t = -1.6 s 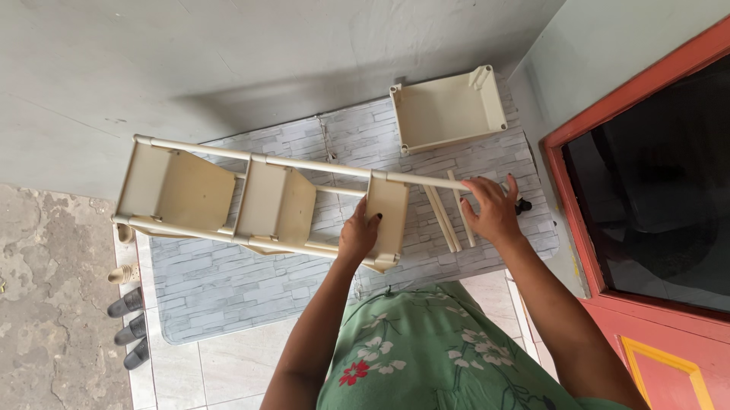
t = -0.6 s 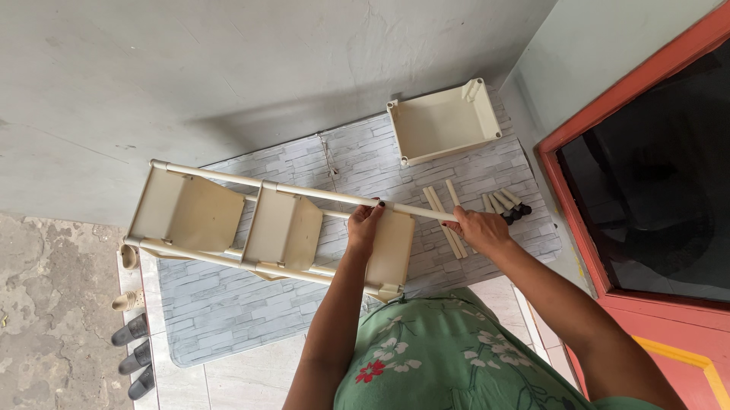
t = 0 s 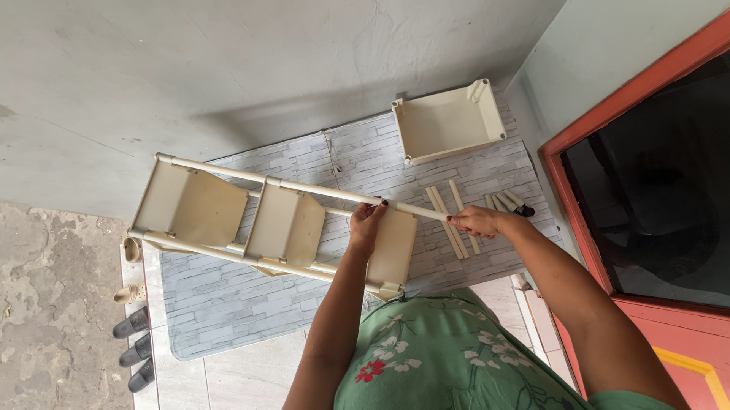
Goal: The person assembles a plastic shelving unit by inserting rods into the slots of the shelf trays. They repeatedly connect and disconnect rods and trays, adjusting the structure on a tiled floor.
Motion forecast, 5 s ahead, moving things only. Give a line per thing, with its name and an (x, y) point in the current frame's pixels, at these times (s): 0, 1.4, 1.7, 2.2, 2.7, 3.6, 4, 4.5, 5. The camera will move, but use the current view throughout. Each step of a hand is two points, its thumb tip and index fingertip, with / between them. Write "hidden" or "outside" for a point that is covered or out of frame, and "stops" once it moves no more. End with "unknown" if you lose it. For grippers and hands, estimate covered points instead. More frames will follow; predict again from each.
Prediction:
cream plastic rod: (433, 214) (434, 216) (437, 217) (438, 217) (458, 204) (471, 203) (473, 201) (478, 197) (455, 212)
left hand: (384, 203)/(382, 200) (382, 202)/(380, 202) (382, 201)/(379, 201) (381, 200)/(378, 202) (381, 204)/(374, 208) (392, 206)/(389, 217) (393, 207)/(390, 223) (393, 208)/(389, 221) (365, 207)/(368, 210)
right hand: (449, 219)/(468, 230) (464, 224)/(461, 217) (469, 223)/(463, 215) (469, 224)/(463, 211) (484, 230)/(477, 223) (472, 236)/(476, 226) (472, 234)/(475, 223) (477, 228)/(476, 219) (455, 213)/(451, 207)

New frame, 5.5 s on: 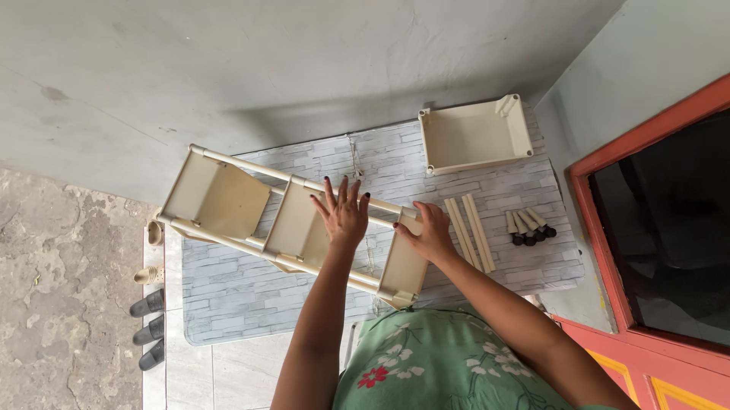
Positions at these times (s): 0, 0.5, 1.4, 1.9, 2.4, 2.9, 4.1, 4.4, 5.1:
cream plastic tray: (406, 260) (409, 261) (421, 260) (422, 258) (426, 258) (440, 263) (495, 190) (501, 162) (494, 177)
left hand: (367, 194)/(358, 180) (366, 207)/(357, 193) (363, 204)/(356, 192) (359, 205)/(350, 177) (321, 214)/(317, 185) (319, 212)/(316, 184) (439, 195)/(424, 170) (457, 193)/(431, 195) (429, 192)/(409, 165)
right hand: (396, 229)/(415, 204) (393, 231)/(415, 211) (413, 236)/(424, 212) (419, 232)/(433, 207) (432, 234)/(444, 209) (463, 239)/(474, 219) (546, 216)/(557, 212) (525, 211)/(543, 210) (560, 196)/(585, 183)

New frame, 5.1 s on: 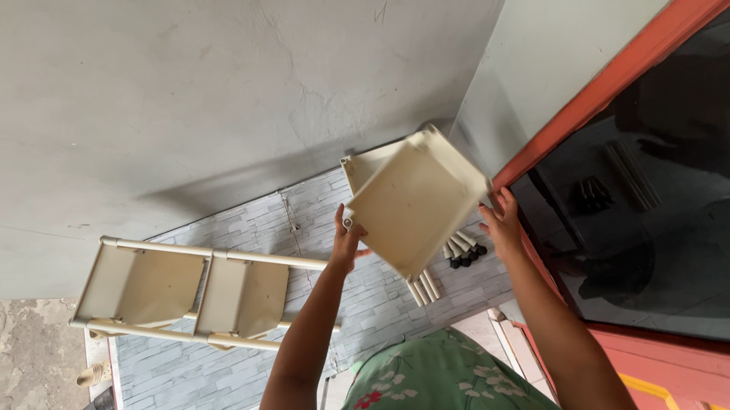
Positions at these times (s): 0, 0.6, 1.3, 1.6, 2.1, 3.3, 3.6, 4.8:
cream plastic shelf frame: (201, 294) (201, 294) (201, 294) (201, 294) (201, 294) (213, 286) (244, 274) (266, 266)
cream plastic tray: (417, 205) (413, 153) (402, 142) (402, 147) (401, 153) (395, 171) stops
cream plastic rod: (279, 260) (279, 260) (279, 260) (279, 260) (279, 260) (300, 260) (339, 261) (352, 251)
cream plastic rod: (260, 344) (260, 344) (260, 344) (260, 344) (260, 344) (295, 350) (327, 353) (353, 343)
left hand: (362, 230)/(340, 206) (368, 193)/(352, 180) (357, 193)/(346, 170) (359, 191)/(347, 172) (353, 199)/(337, 183) (228, 297)/(227, 277) (263, 282)/(268, 263) (309, 227)/(309, 236)
right hand: (482, 208)/(503, 190) (471, 163)/(470, 156) (453, 152)/(449, 150) (451, 158)/(450, 153) (436, 168)/(442, 156) (348, 263)/(345, 259) (389, 270)/(385, 264) (386, 269)/(390, 251)

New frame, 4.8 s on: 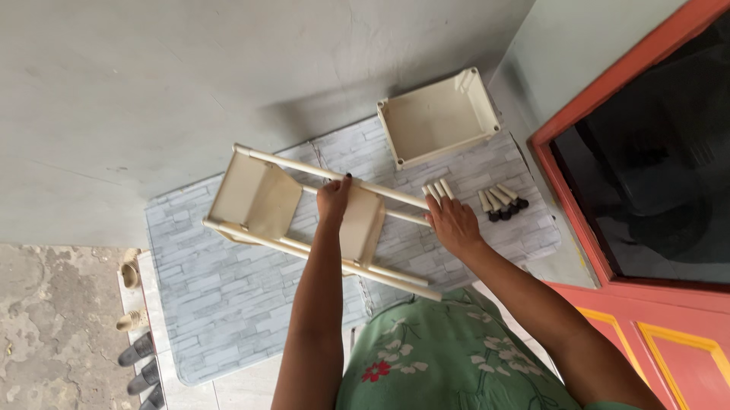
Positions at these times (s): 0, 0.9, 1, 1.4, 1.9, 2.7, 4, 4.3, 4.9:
left hand: (350, 174)/(348, 185) (337, 181)/(345, 190) (337, 182)/(345, 190) (338, 183)/(345, 189) stops
right hand: (428, 215)/(432, 198) (424, 215)/(437, 207) (425, 215)/(437, 209) (424, 216)/(437, 212) (424, 216)/(430, 220) (424, 208)/(431, 226) (428, 215)/(434, 203) (423, 213)/(435, 204) (422, 209)/(436, 222)

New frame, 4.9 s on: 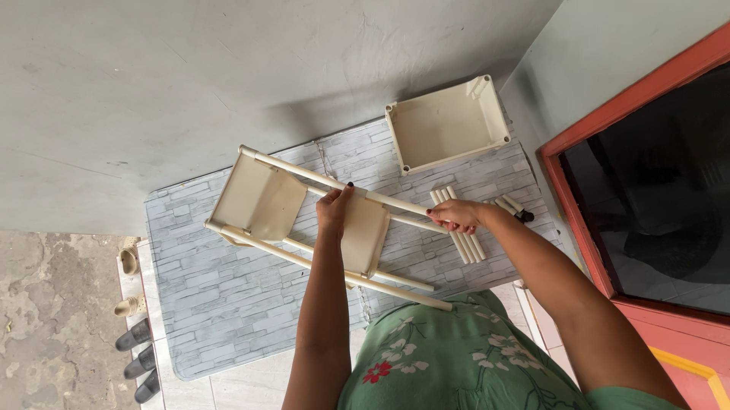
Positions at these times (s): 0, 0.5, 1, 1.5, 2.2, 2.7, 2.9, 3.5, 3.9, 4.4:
cream plastic rod: (404, 205) (404, 201) (402, 206) (404, 206) (406, 204) (448, 192) (468, 201) (475, 202) (474, 205) (476, 215)
cream plastic rod: (405, 295) (410, 291) (407, 295) (408, 296) (409, 294) (411, 296) (415, 295) (418, 286) (418, 286) (415, 280)
left hand: (350, 185)/(353, 194) (349, 184)/(351, 194) (348, 186)/(352, 194) (349, 188)/(352, 195) (349, 187)/(352, 195) (351, 189)/(349, 196) (351, 195)/(346, 199) (354, 215)/(333, 208) (339, 226)/(332, 214) (302, 236)/(300, 237)
right hand: (429, 212)/(441, 226) (430, 216)/(444, 211) (424, 217)/(432, 222) (427, 212)/(430, 216) (430, 217)/(442, 217) (471, 224)/(461, 218) (478, 234)/(478, 215) (489, 229)/(488, 215) (470, 218)/(468, 210) (425, 277)/(428, 262)

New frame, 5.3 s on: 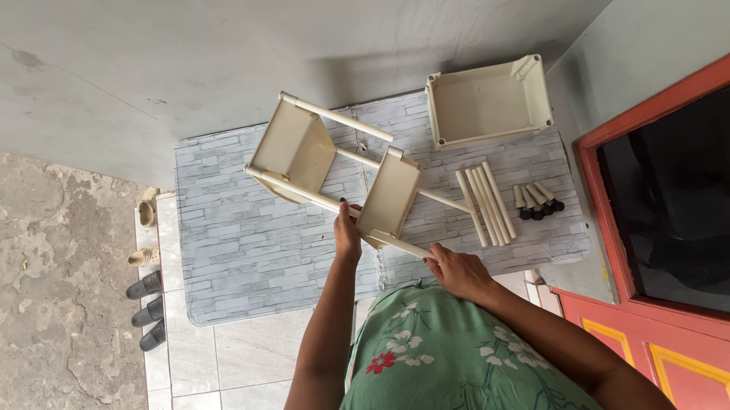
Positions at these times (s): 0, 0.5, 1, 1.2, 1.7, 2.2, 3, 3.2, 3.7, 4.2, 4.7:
cream plastic rod: (415, 249) (413, 245) (411, 243) (411, 242) (408, 242) (411, 240) (456, 220) (487, 205) (504, 196) stops
left hand: (342, 201)/(362, 209) (348, 199)/(355, 213) (348, 203)/(353, 213) (347, 202)/(353, 213) (344, 205)/(351, 213) (344, 205)/(352, 211) (339, 200)/(345, 207) (334, 201)/(340, 210) (322, 207)/(330, 213) (316, 211)/(326, 216) (264, 228)/(268, 229)
right hand: (427, 261)/(437, 258) (419, 259)/(432, 253) (422, 244)/(435, 260) (420, 243)/(436, 260) (417, 254)/(426, 253) (422, 250)/(435, 245) (475, 243)/(467, 241) (491, 230)/(496, 221) (504, 219)/(509, 212) (504, 215)/(510, 207) (443, 194)/(443, 187)

